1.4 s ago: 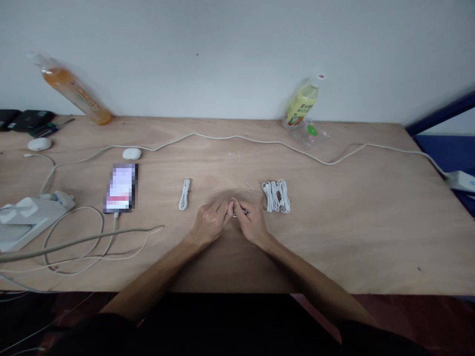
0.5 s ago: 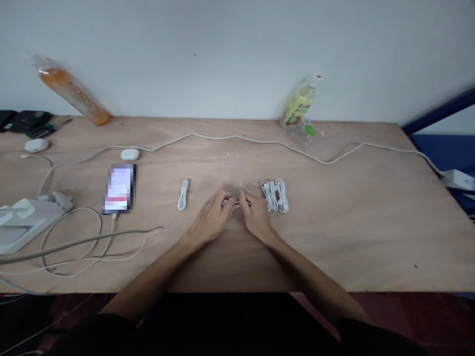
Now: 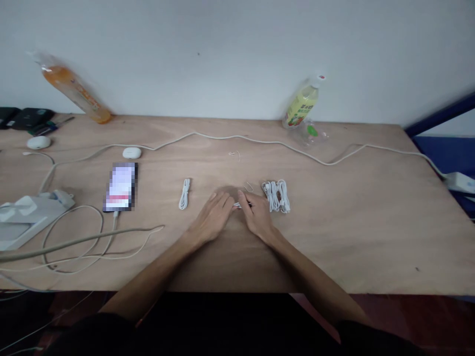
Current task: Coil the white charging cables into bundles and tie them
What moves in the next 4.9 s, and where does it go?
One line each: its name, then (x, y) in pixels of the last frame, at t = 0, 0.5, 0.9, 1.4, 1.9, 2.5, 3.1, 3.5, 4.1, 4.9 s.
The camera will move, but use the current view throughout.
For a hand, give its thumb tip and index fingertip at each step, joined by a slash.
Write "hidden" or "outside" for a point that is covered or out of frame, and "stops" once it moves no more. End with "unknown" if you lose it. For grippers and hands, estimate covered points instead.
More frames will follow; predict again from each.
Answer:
white charging cable: (237, 205) (239, 208) (233, 213) (236, 218) (239, 214) (239, 210) (234, 195) (224, 188) (222, 187) (228, 191)
thin white twist tie: (249, 186) (249, 186) (249, 186) (249, 186) (249, 186) (249, 186) (251, 184) (250, 187) (231, 194) (228, 200)
left hand: (235, 207)/(233, 211) (237, 203)/(231, 218) (241, 207)/(235, 222) (245, 216)/(235, 225) (246, 212)/(233, 225) (245, 214)/(244, 224) (239, 198)/(229, 212) (230, 189)/(220, 201) (227, 190)/(223, 203) (231, 195)/(231, 202)
right hand: (237, 192)/(244, 211) (236, 194)/(244, 212) (235, 199)/(240, 217) (234, 202)/(242, 217) (233, 198)/(242, 215) (235, 195)/(244, 212) (253, 184)/(249, 189) (251, 186)/(251, 189) (229, 196)/(232, 201) (227, 199)/(228, 195)

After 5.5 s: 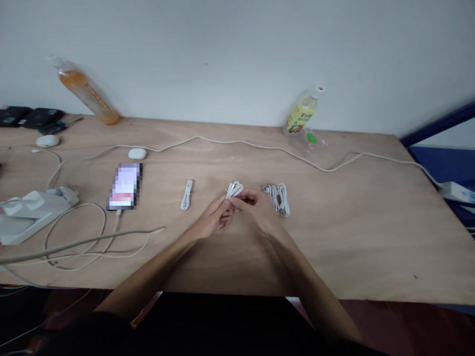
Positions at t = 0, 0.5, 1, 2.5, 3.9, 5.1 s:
white charging cable: (232, 193) (235, 194) (235, 197) (239, 203) (234, 207) (228, 209)
thin white twist tie: (229, 199) (228, 197) (230, 198) (238, 204) (235, 205) hidden
right hand: (225, 200)/(230, 200) (226, 198)/(231, 201) (225, 197)/(232, 202) (235, 197)/(240, 209) (237, 200)/(241, 212) (234, 204)/(234, 214)

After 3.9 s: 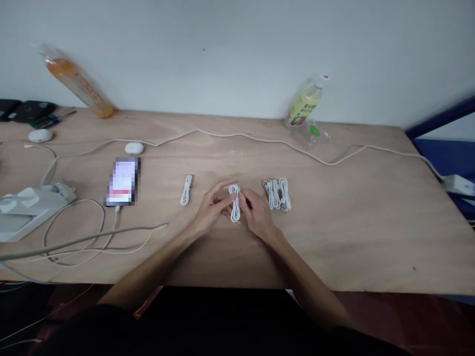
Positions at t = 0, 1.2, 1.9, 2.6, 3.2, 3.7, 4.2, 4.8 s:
left hand: (240, 196)/(239, 180) (238, 199)/(239, 197) (241, 201)/(240, 197) (242, 199)/(237, 197) (238, 202)/(242, 196) (239, 201)/(239, 199) (242, 198)/(238, 193) (241, 198)/(236, 190)
right hand: (238, 195)/(241, 207) (234, 199)/(234, 209) (241, 190)/(245, 205) (238, 195)/(245, 209) (242, 187)/(249, 203) (239, 189)/(244, 204) (239, 191)/(244, 207) (244, 189)/(243, 206)

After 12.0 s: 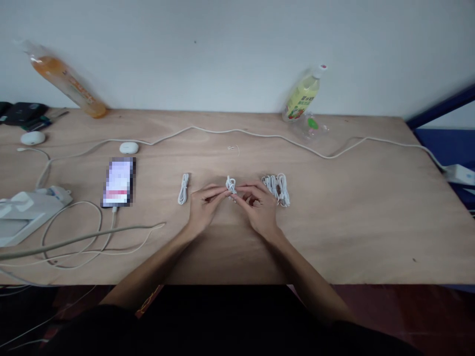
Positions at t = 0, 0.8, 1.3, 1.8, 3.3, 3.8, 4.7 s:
white charging cable: (232, 187) (227, 184) (226, 184) (229, 195) (230, 195) (231, 197) (234, 194)
left hand: (232, 190)/(233, 190) (225, 184)/(219, 174) (228, 187)/(217, 173) (239, 199)/(231, 191) (238, 198)/(233, 193) (239, 198)/(234, 194) (240, 199)/(235, 189)
right hand: (233, 193)/(232, 192) (226, 198)/(228, 188) (231, 191)/(230, 185) (240, 185)/(235, 193) (242, 184)/(237, 194) (243, 183)/(240, 195) (243, 183)/(243, 193)

